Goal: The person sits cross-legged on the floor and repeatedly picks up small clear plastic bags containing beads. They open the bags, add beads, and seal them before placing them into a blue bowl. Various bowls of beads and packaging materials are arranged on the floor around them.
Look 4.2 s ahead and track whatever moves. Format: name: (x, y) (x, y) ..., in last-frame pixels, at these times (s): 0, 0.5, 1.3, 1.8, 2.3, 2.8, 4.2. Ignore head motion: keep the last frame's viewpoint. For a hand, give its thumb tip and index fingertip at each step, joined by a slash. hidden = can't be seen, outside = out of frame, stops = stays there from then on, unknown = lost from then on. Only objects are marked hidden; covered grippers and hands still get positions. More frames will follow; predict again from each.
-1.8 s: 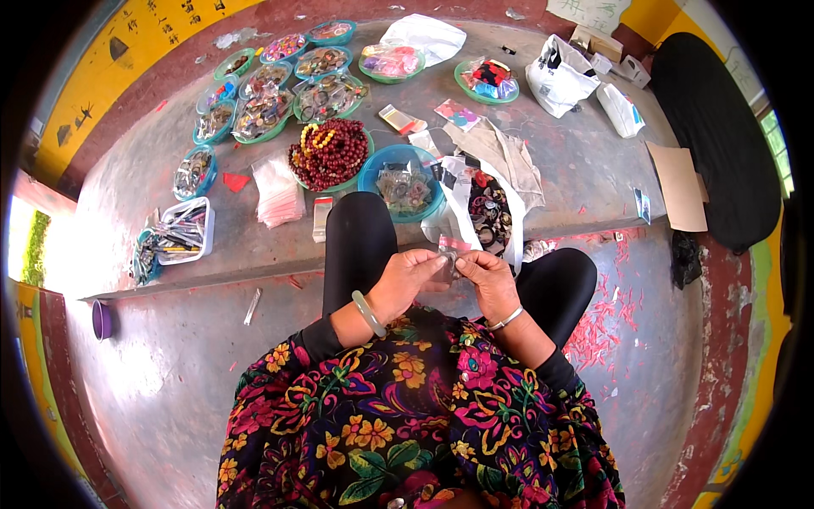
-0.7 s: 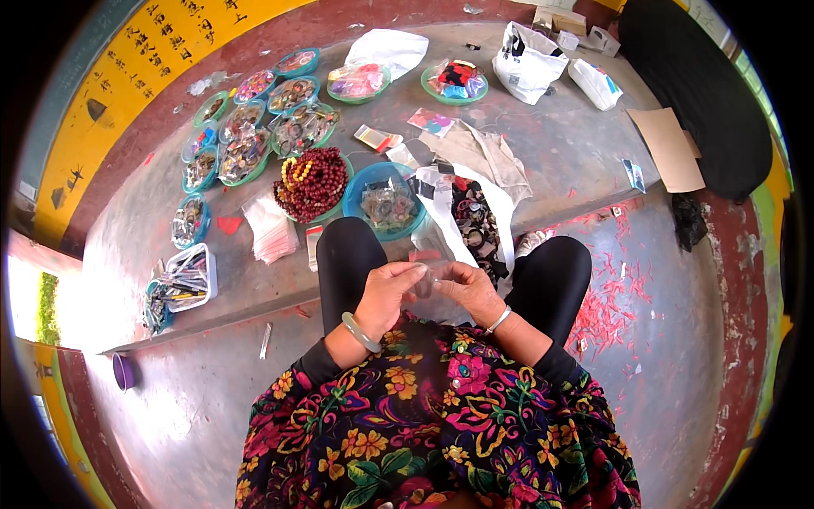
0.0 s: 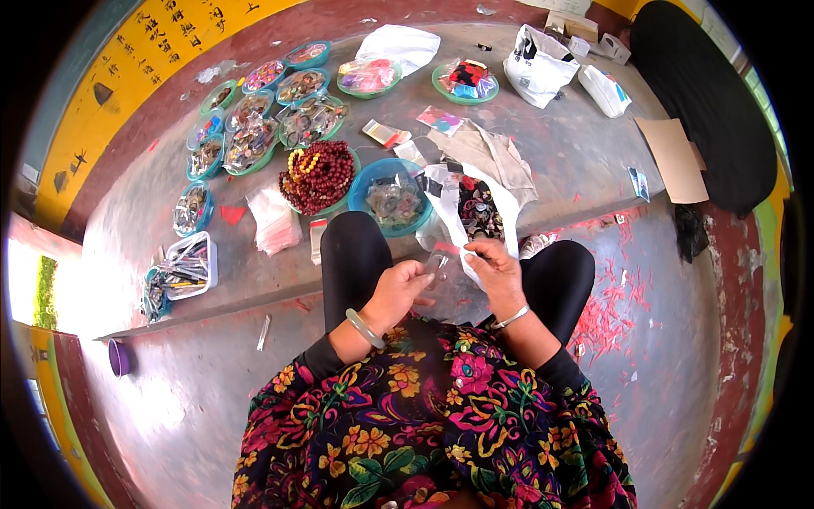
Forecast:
small clear plastic bag with ring-shaped trinket: (444, 267) (443, 281) (449, 278) (449, 278) (450, 279) (452, 281) (448, 289)
left hand: (430, 276)/(435, 275) (439, 295)/(445, 290) (437, 287)/(441, 282) (442, 299)/(445, 283) (440, 291)/(443, 282) (439, 290)/(442, 282) (447, 296)/(458, 289)
right hand: (466, 257)/(466, 249) (466, 286)/(458, 276) (469, 279)/(470, 273) (465, 278)/(465, 274) (464, 273)/(458, 267) (461, 307)/(442, 261) (465, 289)/(460, 281)

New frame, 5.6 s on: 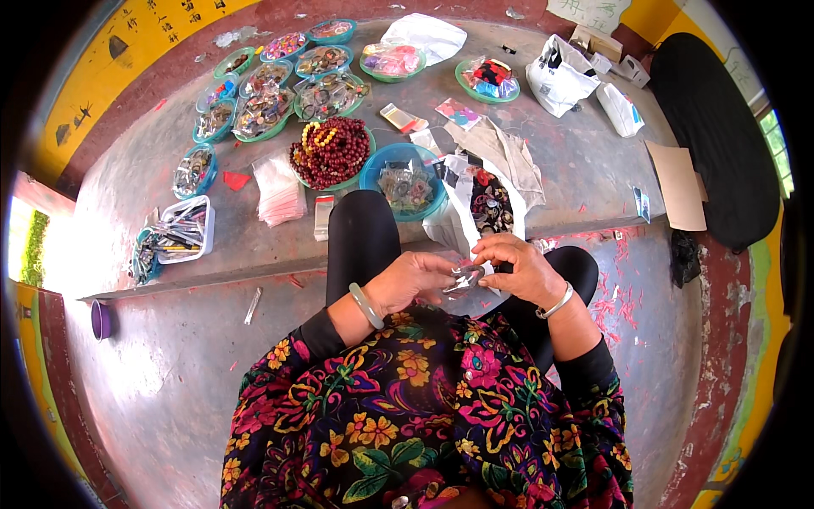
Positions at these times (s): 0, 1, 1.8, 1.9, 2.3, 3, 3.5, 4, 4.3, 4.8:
small clear plastic bag with ring-shaped trinket: (463, 277) (460, 282) (461, 278) (462, 281) (463, 282) (470, 247) (440, 243) (443, 238) stops
left hand: (451, 278)/(461, 271) (453, 275)/(464, 271) (459, 291)/(470, 280) (459, 296)/(469, 286) (465, 291)/(474, 281) (427, 242)/(435, 234) (423, 221)/(449, 220) (442, 228)/(465, 232) (441, 230)/(469, 237) (445, 240)/(468, 241)
right hand: (484, 280)/(481, 264) (487, 280)/(485, 273) (482, 275)/(480, 270) (480, 278)/(480, 273) (476, 281)/(476, 274) (496, 244)/(494, 243) (446, 259)/(460, 235) (456, 254)/(455, 239) stops

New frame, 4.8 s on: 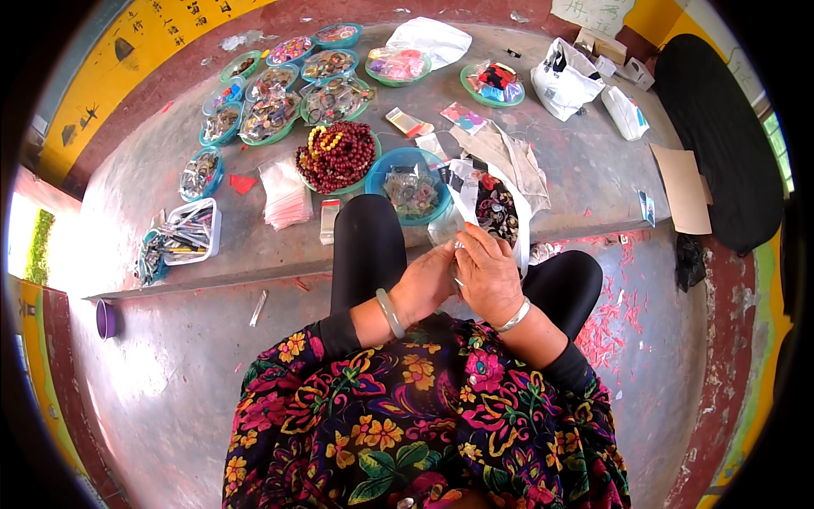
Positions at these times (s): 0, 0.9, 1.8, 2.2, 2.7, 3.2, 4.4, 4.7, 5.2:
small clear plastic bag with ring-shaped trinket: (448, 237) (435, 234) (459, 238) (464, 242) (468, 267) (470, 259) (467, 271) stops
thin red adhesive backing strip: hidden hidden hidden hidden hidden (471, 239) (466, 253) stops
left hand: (449, 244)/(472, 245) (411, 219)/(433, 211) (428, 238)/(428, 238) (432, 244)/(432, 246) (464, 271)/(467, 253) (461, 254)/(471, 256) (463, 269)/(473, 260) (464, 269)/(476, 258) (458, 261)/(471, 257)
right hand: (463, 262)/(463, 248) (476, 250)/(473, 237) (487, 244)/(487, 245) (499, 241)/(494, 245) (481, 255)/(482, 254) (478, 256)/(478, 250) (476, 269)/(475, 259) (475, 270)/(474, 262) (471, 256)/(476, 240)

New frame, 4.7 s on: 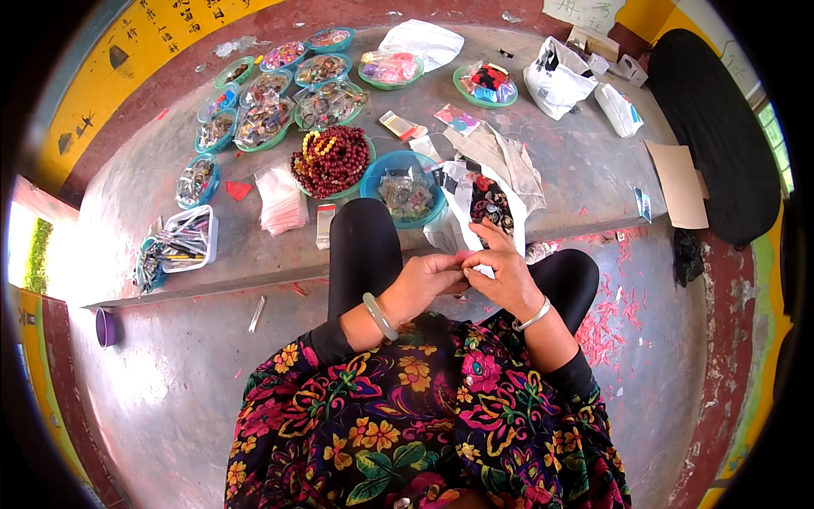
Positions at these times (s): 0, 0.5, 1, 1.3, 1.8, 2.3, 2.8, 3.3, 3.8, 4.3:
left hand: (459, 271)/(471, 260) (453, 263)/(466, 258) (451, 258)/(461, 251) (449, 254)/(453, 252) (450, 248)/(457, 246) (444, 251)/(454, 250) stops
right hand: (470, 271)/(469, 264) (466, 258)/(471, 242) (469, 256)/(468, 254) (471, 256)/(471, 253) (472, 255)/(471, 251) (471, 256)/(469, 252) (471, 258)/(468, 255) (473, 255)/(470, 255) (477, 253)/(471, 255) (477, 252)/(477, 244)

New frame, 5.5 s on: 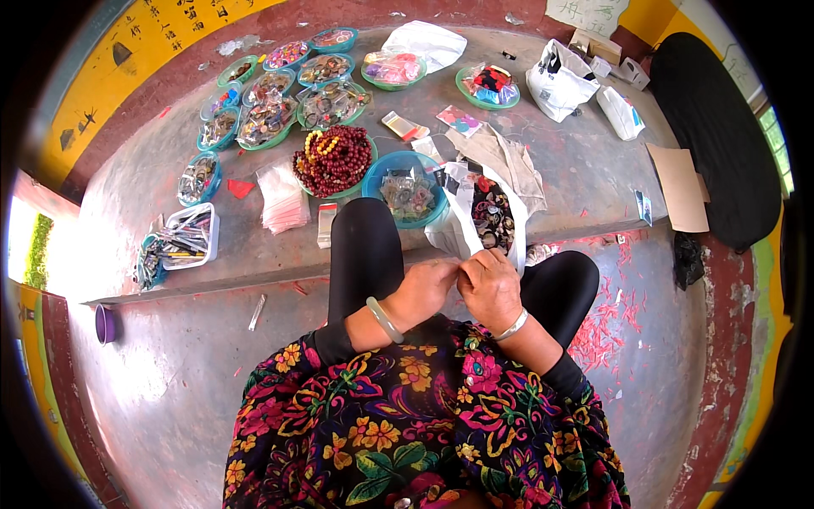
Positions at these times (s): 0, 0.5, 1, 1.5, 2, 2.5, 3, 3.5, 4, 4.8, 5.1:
thin red adhesive backing strip: hidden hidden hidden hidden hidden (466, 264) (489, 255) hidden hidden hidden hidden
left hand: (452, 275)/(462, 267) (457, 277)/(462, 272) (456, 276)/(462, 270) (456, 274)/(464, 267) (457, 274)/(463, 268) (455, 271)/(464, 265) (446, 259)/(456, 261) (435, 257)/(446, 260) (441, 254)/(454, 257) (459, 265)/(471, 261) (461, 269)/(469, 267)
right hand: (465, 273)/(468, 270) (465, 277)/(467, 274) (466, 275)/(468, 272) (471, 269)/(471, 268) (467, 267)/(468, 264) (472, 264)/(473, 263) (507, 252)/(506, 248) (624, 300)/(622, 297) (623, 296)/(620, 294) (481, 274)/(478, 268) (478, 277)/(474, 272)

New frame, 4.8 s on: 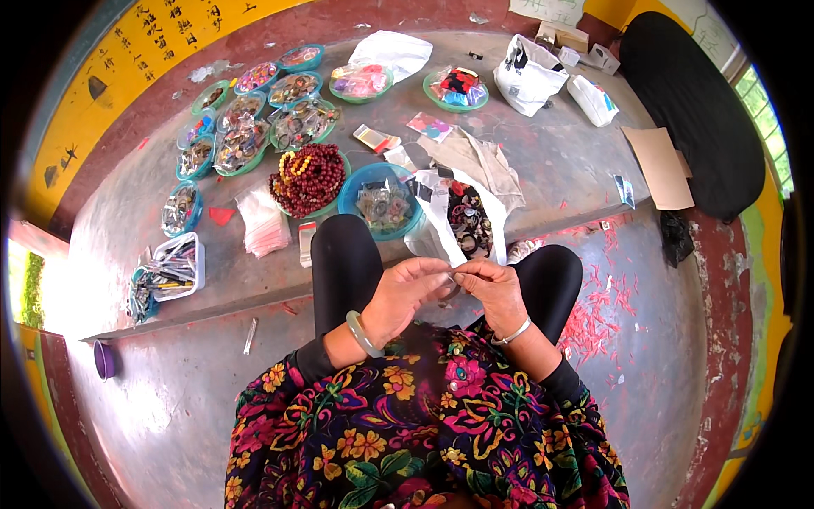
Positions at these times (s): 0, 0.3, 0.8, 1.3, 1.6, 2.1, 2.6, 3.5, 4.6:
small clear plastic bag with ring-shaped trinket: (446, 286) (443, 293) (447, 297) (446, 294) (439, 284) (446, 292) (447, 294) (423, 269) (427, 276)
left hand: (435, 272)/(447, 267) (438, 276)/(446, 273) (433, 277)/(447, 276) (435, 276)/(446, 275) (430, 268)/(440, 266) (435, 275)/(447, 274) (443, 278)/(448, 277) (411, 254)/(421, 254) (412, 254)/(414, 256)
right hand: (458, 279)/(454, 273) (455, 282)/(452, 278) (459, 284)/(453, 279) (459, 284)/(450, 281) (464, 270)/(459, 257) (455, 280)/(458, 283) (456, 277)/(458, 281) (472, 256)/(460, 262) (450, 279)/(450, 284)

